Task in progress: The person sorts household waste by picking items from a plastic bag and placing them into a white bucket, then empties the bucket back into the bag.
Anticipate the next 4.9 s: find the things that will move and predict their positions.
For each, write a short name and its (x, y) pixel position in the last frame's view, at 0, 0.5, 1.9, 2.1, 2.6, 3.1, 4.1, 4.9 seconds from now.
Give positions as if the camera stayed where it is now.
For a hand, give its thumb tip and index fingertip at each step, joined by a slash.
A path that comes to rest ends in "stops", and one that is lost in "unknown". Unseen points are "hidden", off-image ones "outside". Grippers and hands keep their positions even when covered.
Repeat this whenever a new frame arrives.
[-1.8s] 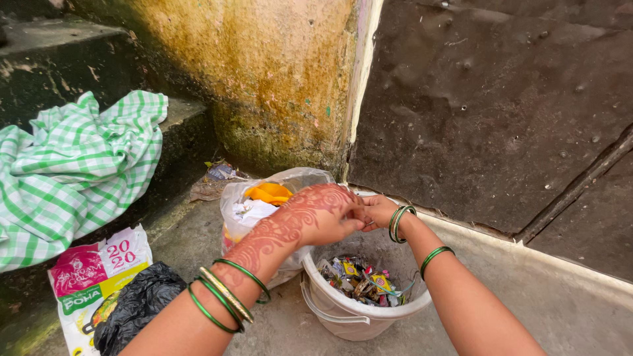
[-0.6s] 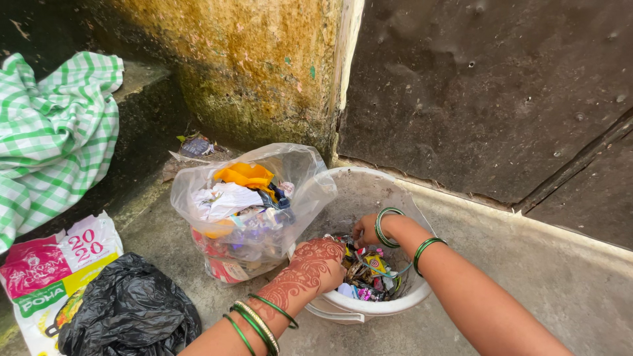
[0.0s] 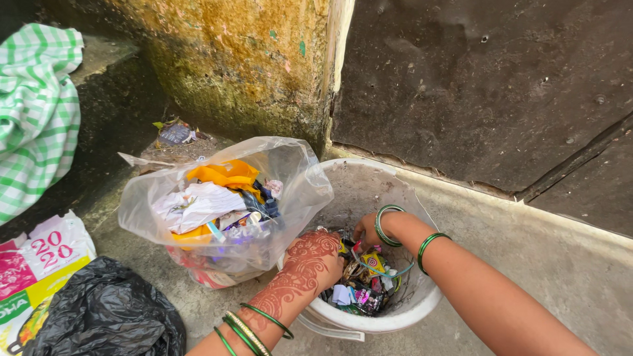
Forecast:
clear plastic bag of waste: (223, 213) (223, 213) (223, 213) (223, 213) (223, 213) (223, 213) (223, 213) (228, 236)
bunch of banana peels and green-labelled bottle: hidden hidden hidden hidden (352, 247) (384, 221) (341, 88) (261, 179)
left hand: (340, 260)/(333, 246) (341, 263)/(331, 244) (341, 242)/(332, 219) (341, 239)/(332, 215) (350, 235)/(345, 216) (388, 236)/(381, 214) (244, 202)/(229, 175) (177, 185)/(188, 137)
right hand: (361, 255)/(357, 241) (373, 295)/(343, 258) (364, 277)/(351, 262) (361, 274)/(352, 259) (363, 260)/(359, 243) (384, 217)/(376, 194) (385, 60)/(370, 35) (275, 182)/(265, 161)

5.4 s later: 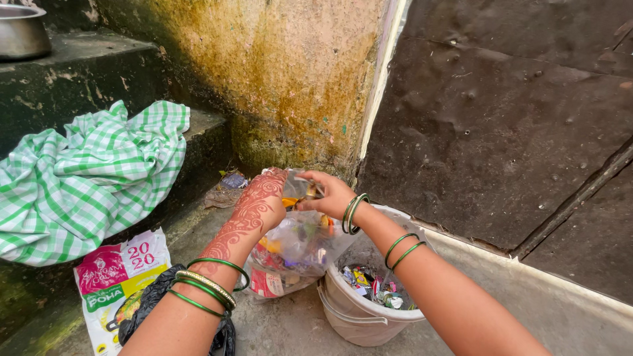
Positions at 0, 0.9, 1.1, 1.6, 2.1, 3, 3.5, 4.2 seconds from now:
clear plastic bag of waste: (292, 242) (293, 241) (293, 242) (291, 243) (295, 239) (290, 236) (301, 235) (310, 240)
bunch of banana peels and green-labelled bottle: (307, 196) (306, 211) (310, 219) (307, 225) (309, 212) stops
left hand: (277, 203)/(284, 170) (278, 200)/(283, 171) (278, 200)/(284, 172) (279, 200)/(285, 175) (280, 198)/(286, 169) (273, 189)/(278, 169) (284, 191)/(293, 173) (343, 240)/(338, 221)
right hand: (301, 211)/(298, 178) (318, 211)/(295, 193) (325, 223)/(296, 220) (311, 240)/(293, 216) (311, 209)/(320, 189) (316, 218)/(307, 200) (335, 212)/(325, 201) (370, 224)/(354, 201)

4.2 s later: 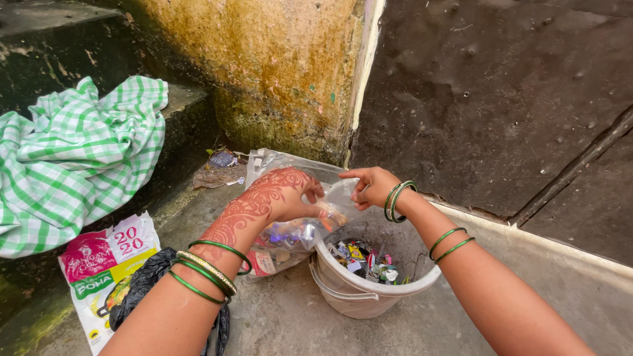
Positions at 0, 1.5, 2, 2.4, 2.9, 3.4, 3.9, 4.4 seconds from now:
clear plastic bag of waste: (292, 220) (283, 211) (277, 194) stops
left hand: (323, 218)/(319, 199) (313, 209)/(309, 203) (347, 202)/(343, 192) (376, 250)/(377, 241) (364, 260)/(362, 245) (351, 246)/(352, 241) (344, 240)/(345, 233) (345, 237)/(346, 227)
right hand: (357, 199)/(339, 176) (344, 169)/(341, 160) (377, 182)/(376, 175) (371, 230)/(368, 229) (367, 248)/(365, 238) (367, 265)/(362, 257) (359, 277)/(348, 258) (346, 297)/(335, 287)

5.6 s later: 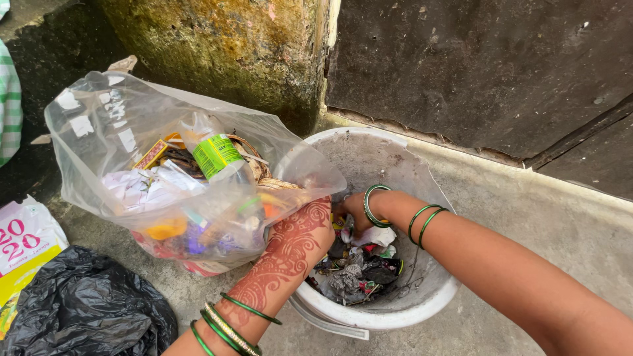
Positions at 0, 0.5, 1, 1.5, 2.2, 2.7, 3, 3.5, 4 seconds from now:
left hand: (323, 217)/(324, 193) (317, 224)/(319, 195) (320, 226)/(322, 193) (320, 222)/(323, 186) (319, 213)/(321, 191) (323, 202)/(323, 177) (316, 228)/(315, 220) (319, 225)/(319, 219) (324, 222)/(329, 208)
right hand: (358, 243)/(337, 221) (334, 250)/(321, 231) (336, 252)/(329, 239) (340, 239)/(341, 232) (357, 291)/(316, 286) (364, 286)/(321, 283) (344, 276)/(322, 277) (333, 266)/(321, 262) (351, 228)/(335, 211)

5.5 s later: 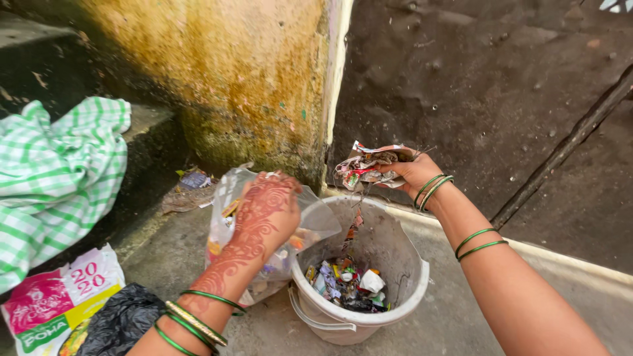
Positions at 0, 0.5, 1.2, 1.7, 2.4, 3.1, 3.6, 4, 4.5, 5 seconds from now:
clear plastic bag of waste: (259, 235) (240, 247) (230, 254) (227, 255) (224, 253) (222, 249) (228, 246) (235, 245) (244, 246) (244, 246)
wad of dusty crumpled paper and wrappers: (371, 166) (299, 154) (236, 200) (228, 224) (225, 234) hidden hidden hidden hidden hidden
left hand: (292, 196)/(297, 193) (228, 223)/(216, 190) (223, 225)/(205, 184) (196, 216)/(190, 180) (203, 208)/(189, 228) (192, 200)/(184, 211) (180, 198)/(175, 217) (185, 204)/(177, 213) (195, 188)/(173, 183) (247, 189)/(246, 185)
right hand: (382, 169)/(377, 154) (310, 155)/(303, 137) (242, 209)/(231, 190) (244, 239)/(200, 212) (233, 258)/(223, 252) (224, 229)/(225, 224) (225, 243)/(216, 240) (252, 211)/(238, 198) (329, 197)/(321, 183) (306, 233)/(294, 221)

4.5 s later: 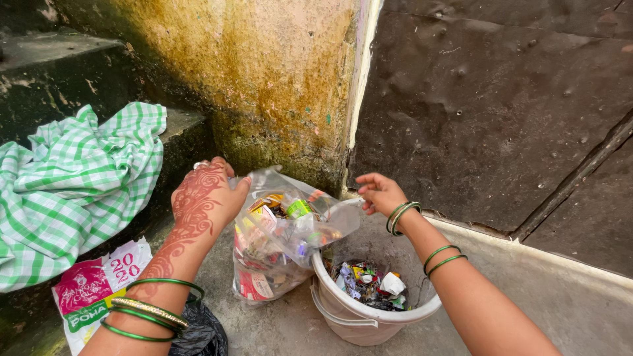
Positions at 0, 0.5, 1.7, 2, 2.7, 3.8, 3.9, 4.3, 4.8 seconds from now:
orange strip of sachet wrappers: hidden hidden (343, 206) (348, 177) (327, 181) (288, 171) (277, 171) hidden hidden
left hand: (248, 181)/(228, 176) (295, 183)/(294, 180) (304, 196)/(302, 192) (336, 203)/(321, 162) (317, 141)/(313, 150) (278, 172)/(276, 154) (272, 172)/(268, 155) (280, 199)/(270, 165) (289, 233)/(278, 227)
right hand: (365, 196)/(357, 182) (340, 230)/(329, 218) (368, 214)/(365, 215) (362, 164)/(357, 165) (331, 228)/(335, 229) (325, 180)/(308, 154) (319, 195)/(311, 170) (329, 191)/(332, 190) (334, 168)/(331, 170)

